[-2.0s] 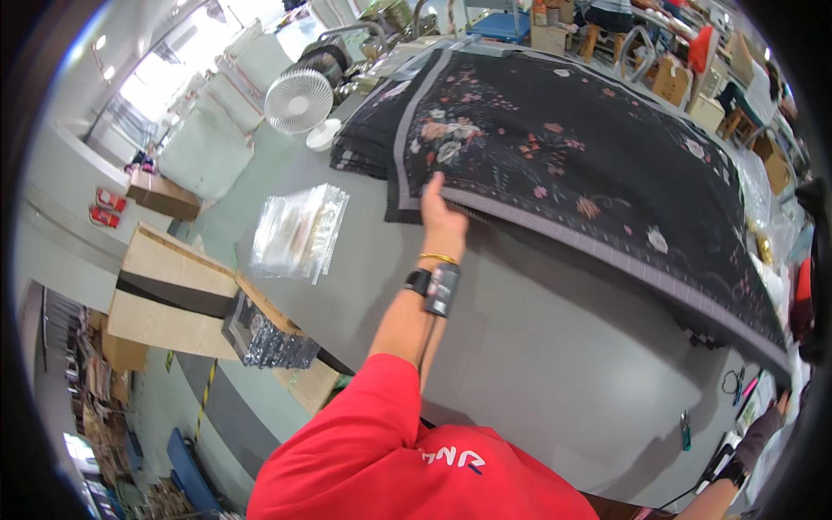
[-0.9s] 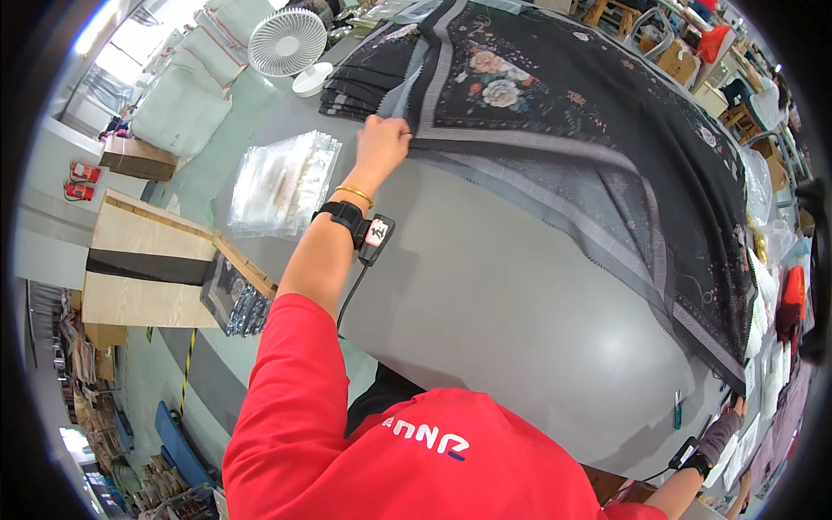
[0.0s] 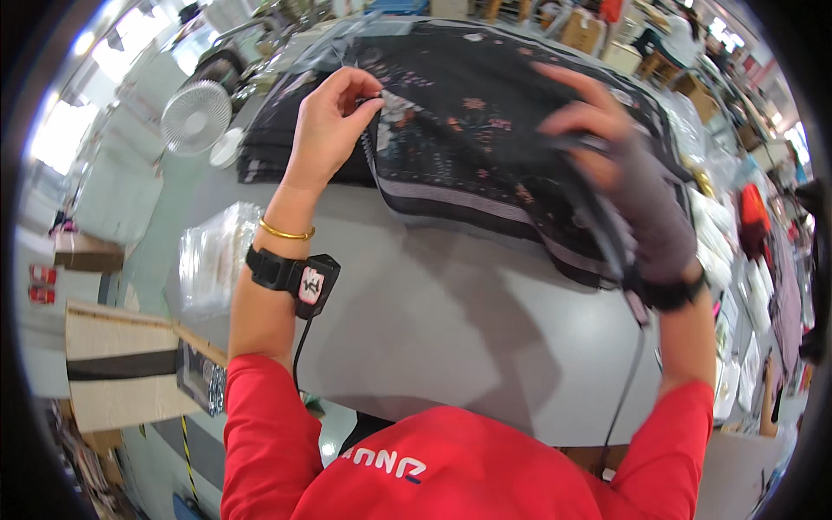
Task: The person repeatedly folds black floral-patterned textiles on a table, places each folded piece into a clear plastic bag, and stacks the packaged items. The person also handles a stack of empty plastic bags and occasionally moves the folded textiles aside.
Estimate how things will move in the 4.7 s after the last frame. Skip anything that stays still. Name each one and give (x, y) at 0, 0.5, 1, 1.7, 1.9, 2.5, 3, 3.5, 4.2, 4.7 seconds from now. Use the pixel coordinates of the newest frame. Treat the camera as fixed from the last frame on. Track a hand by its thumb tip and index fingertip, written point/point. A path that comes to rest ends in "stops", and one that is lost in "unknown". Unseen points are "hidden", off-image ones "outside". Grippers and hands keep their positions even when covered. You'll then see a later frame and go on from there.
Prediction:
black floral scarf: (494, 149) (542, 121) (629, 133) (531, 437) (584, 508) (574, 376) (571, 375) (590, 397) (442, 150) (168, 217)
left hand: (375, 107)/(371, 94) (555, 229)/(526, 164) (391, 179)/(372, 153) (113, 438)/(88, 435) unknown
right hand: (578, 150)/(570, 138) outside unknown

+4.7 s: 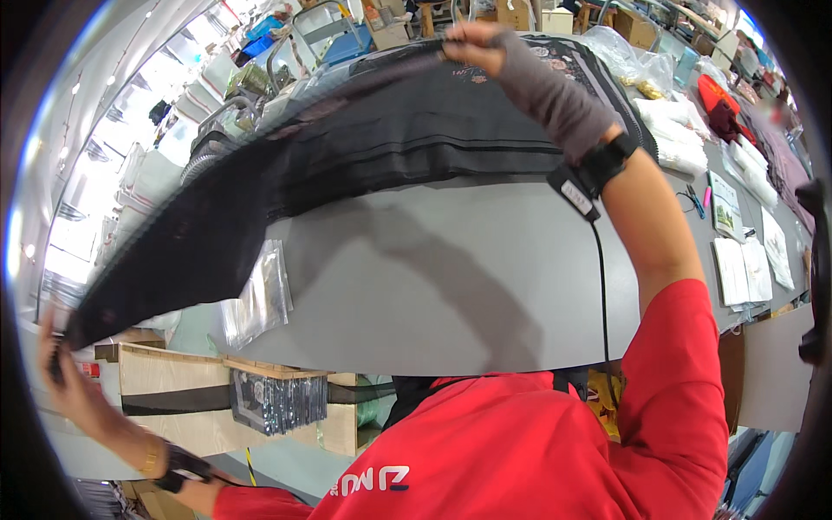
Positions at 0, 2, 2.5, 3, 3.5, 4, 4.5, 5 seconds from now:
black floral scarf: (214, 227) (462, 280) (454, 244) (443, 241) (479, 231) (482, 242) (439, 239) (429, 255)
right hand: (448, 49)/(438, 47) (587, 355)/(584, 325) (544, 197)/(559, 186) (524, 251)/(529, 234) (481, 263)/(491, 256) (566, 247)/(582, 238) (416, 285)/(420, 257) (434, 281)/(426, 237)

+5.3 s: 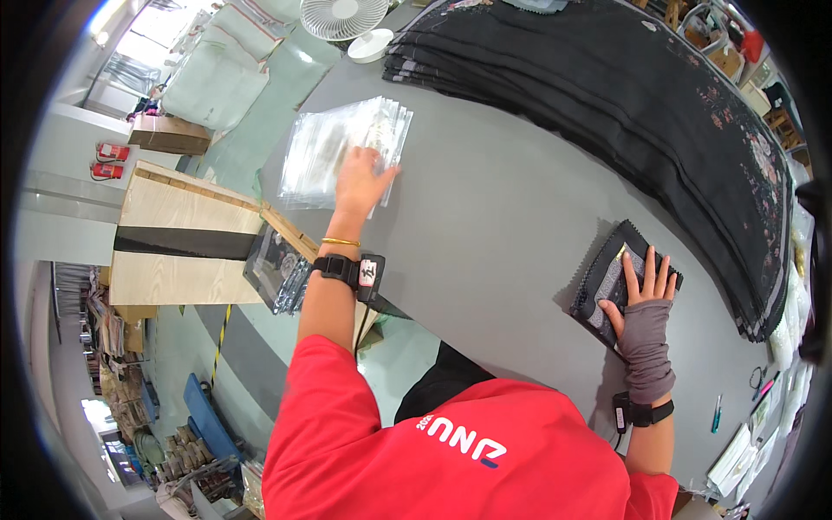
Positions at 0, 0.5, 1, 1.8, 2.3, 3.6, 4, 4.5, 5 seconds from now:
black floral scarf: (621, 279) (650, 297) (650, 297) (623, 291) (607, 320) (583, 261) (582, 264) (585, 248) (584, 245)
clear plastic bag: (345, 153) (501, 180) (564, 349) (545, 206) (565, 233) (572, 234) (576, 242) (582, 238) (586, 242)
left hand: (386, 160)/(378, 157) (470, 217)/(463, 220) (512, 312)/(518, 305) (563, 293)/(561, 251) (566, 295)/(583, 263) (561, 352)/(569, 313) (562, 348)/(578, 321) stops
right hand: (601, 300)/(628, 252) (559, 291)/(568, 263) (591, 375)/(594, 371) (563, 316)/(579, 256) (575, 314)/(589, 279) (574, 304)/(584, 261) (556, 257)/(588, 218) (544, 240)/(593, 195) (544, 237)/(600, 193)

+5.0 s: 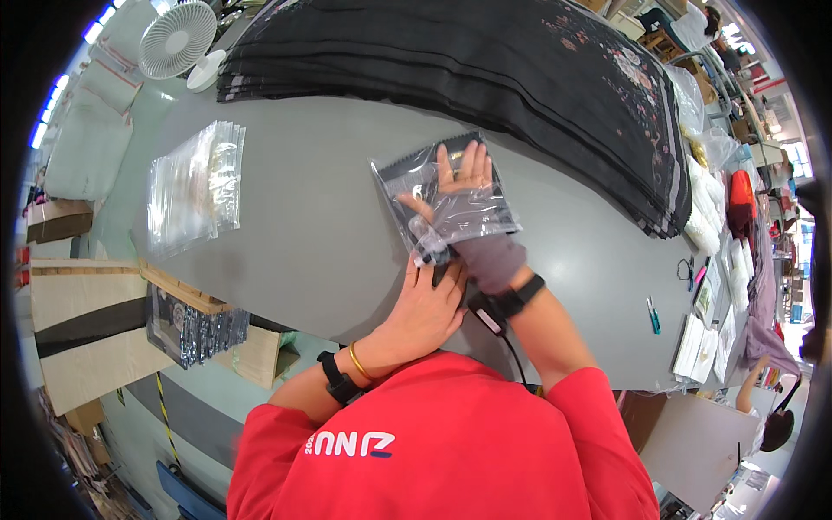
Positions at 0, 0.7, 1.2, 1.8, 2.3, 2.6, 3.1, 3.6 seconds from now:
black floral scarf: (439, 201) (450, 209) (443, 213) (444, 210) (436, 218) (415, 215) (382, 242) (264, 347)
clear plastic bag: (443, 198) (451, 212) (441, 216) (443, 212) (431, 216) (414, 213) (384, 241) (268, 344)
left hand: (460, 312)/(460, 273) (454, 202)/(468, 167) (461, 260)/(477, 206) (402, 293)/(413, 286) (382, 280)/(379, 280) (437, 118)/(440, 105) (401, 259)/(391, 215) (250, 385)/(266, 351)
right hand: (400, 206)/(448, 145) (407, 235)/(446, 172) (449, 316)/(470, 262) (456, 278)/(460, 243) (492, 272)/(498, 272) (485, 292)/(493, 294) (424, 246)/(416, 194) (329, 327)/(295, 292)

